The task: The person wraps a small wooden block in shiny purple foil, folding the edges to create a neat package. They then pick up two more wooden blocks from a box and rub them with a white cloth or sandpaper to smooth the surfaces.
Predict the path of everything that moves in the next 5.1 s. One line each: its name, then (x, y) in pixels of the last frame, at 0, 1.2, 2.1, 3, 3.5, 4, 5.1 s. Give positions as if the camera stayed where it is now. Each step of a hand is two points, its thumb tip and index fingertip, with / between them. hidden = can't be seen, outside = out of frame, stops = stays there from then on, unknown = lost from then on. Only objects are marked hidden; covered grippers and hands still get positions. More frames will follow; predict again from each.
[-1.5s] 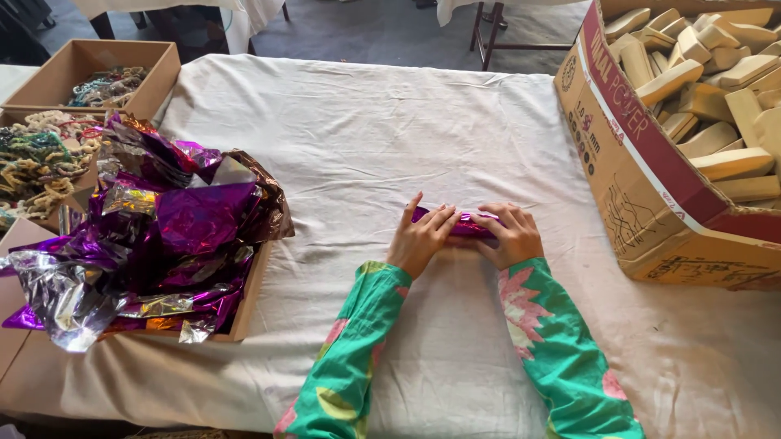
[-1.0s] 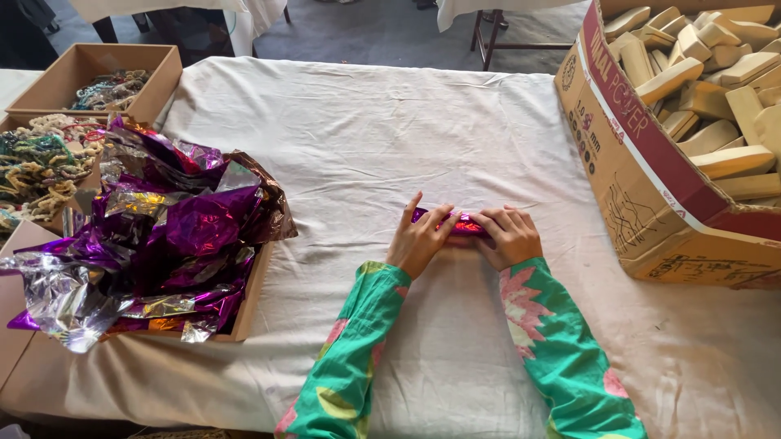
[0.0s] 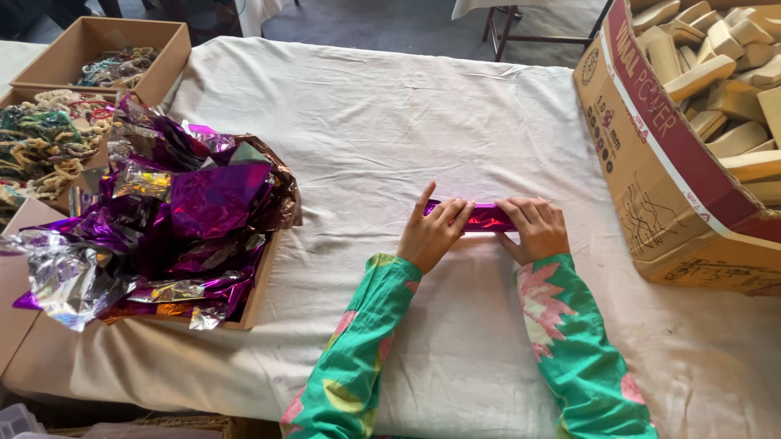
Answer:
purple foil-wrapped block: (473, 217) (429, 173) (398, 164) (387, 164) (380, 167) stops
left hand: (457, 220)/(469, 199) (432, 197)/(411, 181) (398, 181)/(375, 175) (392, 166)/(364, 165) (411, 162)/(377, 136) (494, 215)/(493, 205) (486, 210)/(475, 216)
right hand: (500, 234)/(500, 201) (535, 207)/(537, 208) (531, 207)/(534, 209) (530, 207)/(532, 209) (531, 207)/(533, 208) (520, 212)/(522, 207) unknown

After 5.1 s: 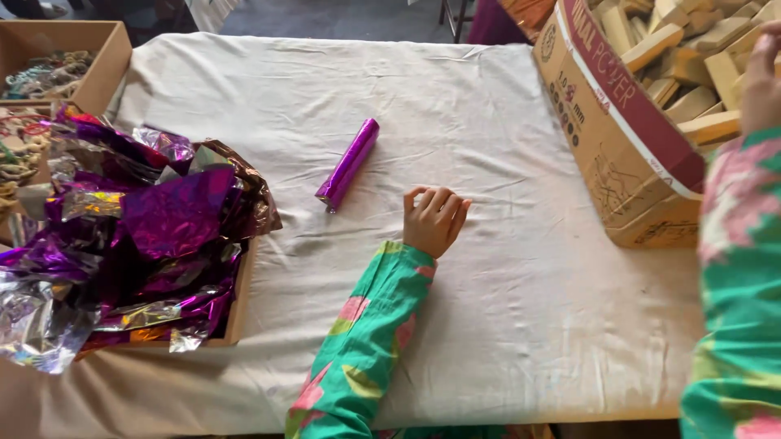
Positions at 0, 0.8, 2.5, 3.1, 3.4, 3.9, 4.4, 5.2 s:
folded white sandpaper: hidden hidden hidden outside (523, 166) (478, 211) (475, 213) (437, 148)
left hand: (470, 200)/(459, 206) (474, 197)/(463, 205) (471, 197)/(462, 207) (467, 201)/(460, 209) (481, 207)/(466, 179) (474, 202)/(470, 195) (473, 203)/(469, 195) (438, 134)/(437, 129)

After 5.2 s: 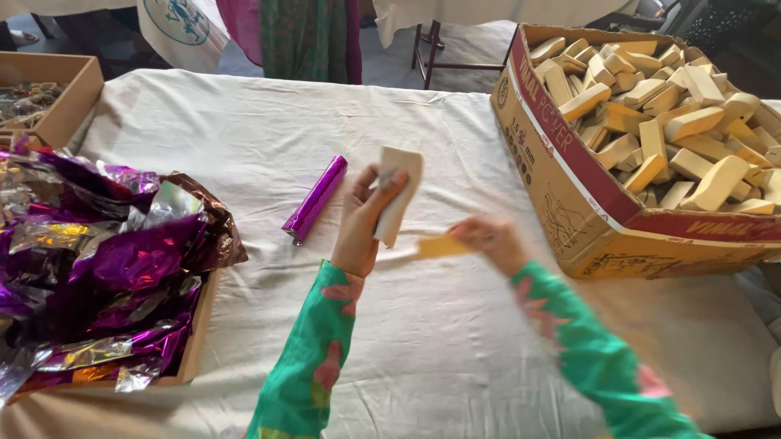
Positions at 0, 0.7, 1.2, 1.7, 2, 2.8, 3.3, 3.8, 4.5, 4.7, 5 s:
folded white sandpaper: (397, 193) (426, 250) (424, 235) (422, 215) (440, 233) (486, 256) (441, 256) (434, 258) (452, 255) (415, 269) (437, 254)
small wooden block: (444, 246) (424, 265) (424, 265) (424, 265) (424, 265) (422, 259) (426, 265) (417, 259) (426, 257) (434, 256) (422, 256)
small wooden block: (646, 173) (659, 175) (662, 172) (453, 217) (451, 225) (462, 229) stops
left hand: (396, 180)/(397, 175) (436, 236)/(425, 235) (432, 222)/(420, 223) (419, 213)/(408, 213) (437, 233)/(428, 231) (417, 278)/(396, 245) (412, 276)/(396, 239) stops
right hand: (456, 237)/(453, 232) (669, 163)/(671, 162) (655, 170)/(686, 156) (470, 236)/(460, 224) (454, 236)/(441, 224) (481, 250)/(480, 235) (443, 274)/(423, 252) (442, 274)/(422, 252) (461, 268)/(436, 243) (440, 279)/(413, 255) (444, 272)/(421, 249)

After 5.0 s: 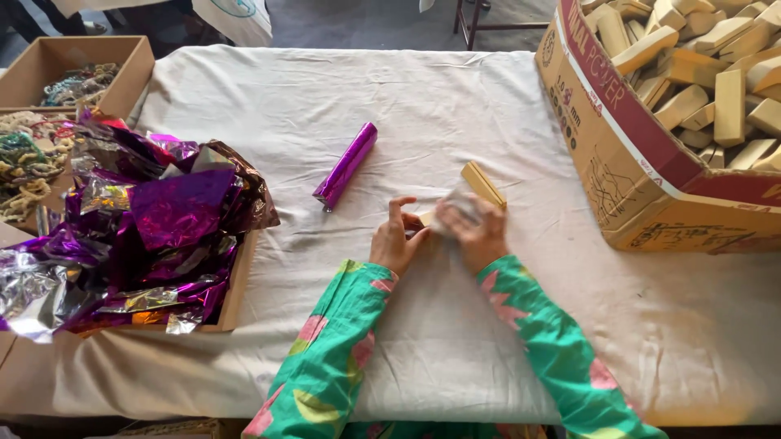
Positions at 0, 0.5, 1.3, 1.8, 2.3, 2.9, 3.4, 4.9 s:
folded white sandpaper: (454, 213) (444, 222) (454, 221) (436, 230) (435, 225) (463, 212) (440, 228) (471, 217)
right hand: (461, 231)/(438, 208) (457, 237)/(431, 215) (466, 236)/(442, 218) (462, 241)/(432, 221) (459, 235)/(430, 217) (477, 228)/(446, 207) (457, 244)/(432, 219) (481, 232)/(454, 209)

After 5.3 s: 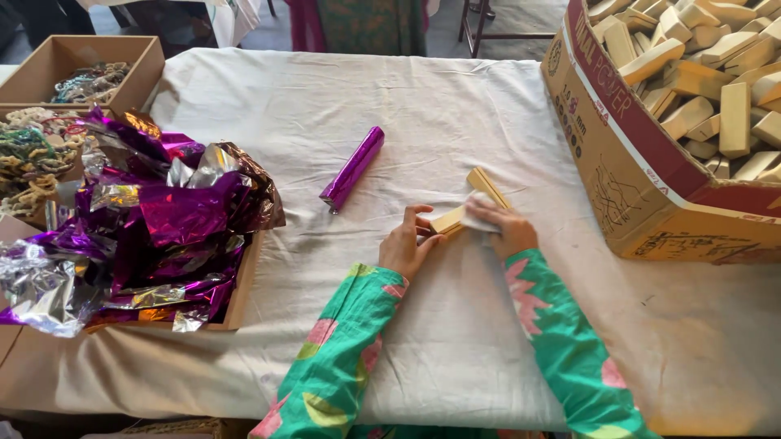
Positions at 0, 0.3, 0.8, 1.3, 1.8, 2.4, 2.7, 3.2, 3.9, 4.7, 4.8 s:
folded white sandpaper: (480, 215) (506, 209) (446, 236) (460, 235) (482, 221) (481, 225) (484, 223) (478, 224) (453, 237) (485, 223) (473, 230)
left hand: (441, 236)/(426, 209) (438, 228)/(431, 217) (440, 244)/(434, 227) stops
right hand: (490, 231)/(465, 206) (510, 219)/(494, 196) (449, 248)/(443, 222) (463, 236)/(448, 222) (478, 228)/(464, 217) (479, 227)/(467, 217) (478, 230)/(464, 220) (474, 233)/(461, 223) (455, 245)/(441, 233) (484, 226)/(471, 213) (469, 237)/(455, 223)

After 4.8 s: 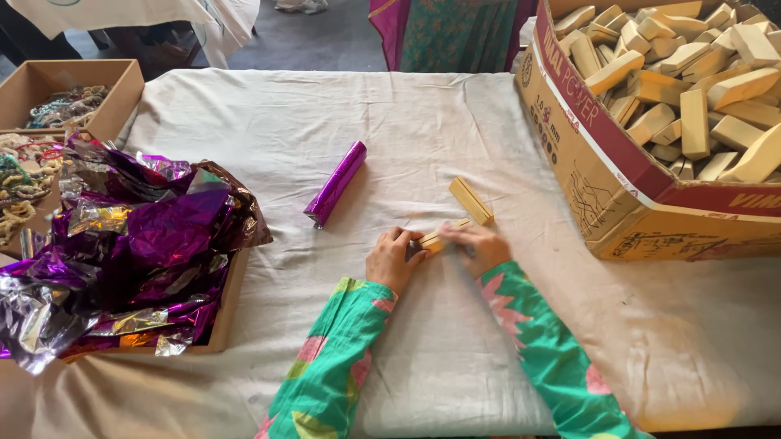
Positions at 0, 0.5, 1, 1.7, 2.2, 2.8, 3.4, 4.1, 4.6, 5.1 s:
folded white sandpaper: (456, 239) (443, 250) (441, 250) (477, 232) (479, 232) (458, 244) (442, 250) (476, 230) (479, 229) (471, 237)
right hand: (453, 246)/(439, 232) (443, 248)/(429, 238) (443, 251)/(426, 238) (472, 233)/(456, 223) (470, 233)/(458, 223) (456, 245)/(441, 235) (440, 252)/(426, 240) (470, 231)/(458, 221) (472, 229)/(462, 219) (461, 233)/(452, 225)

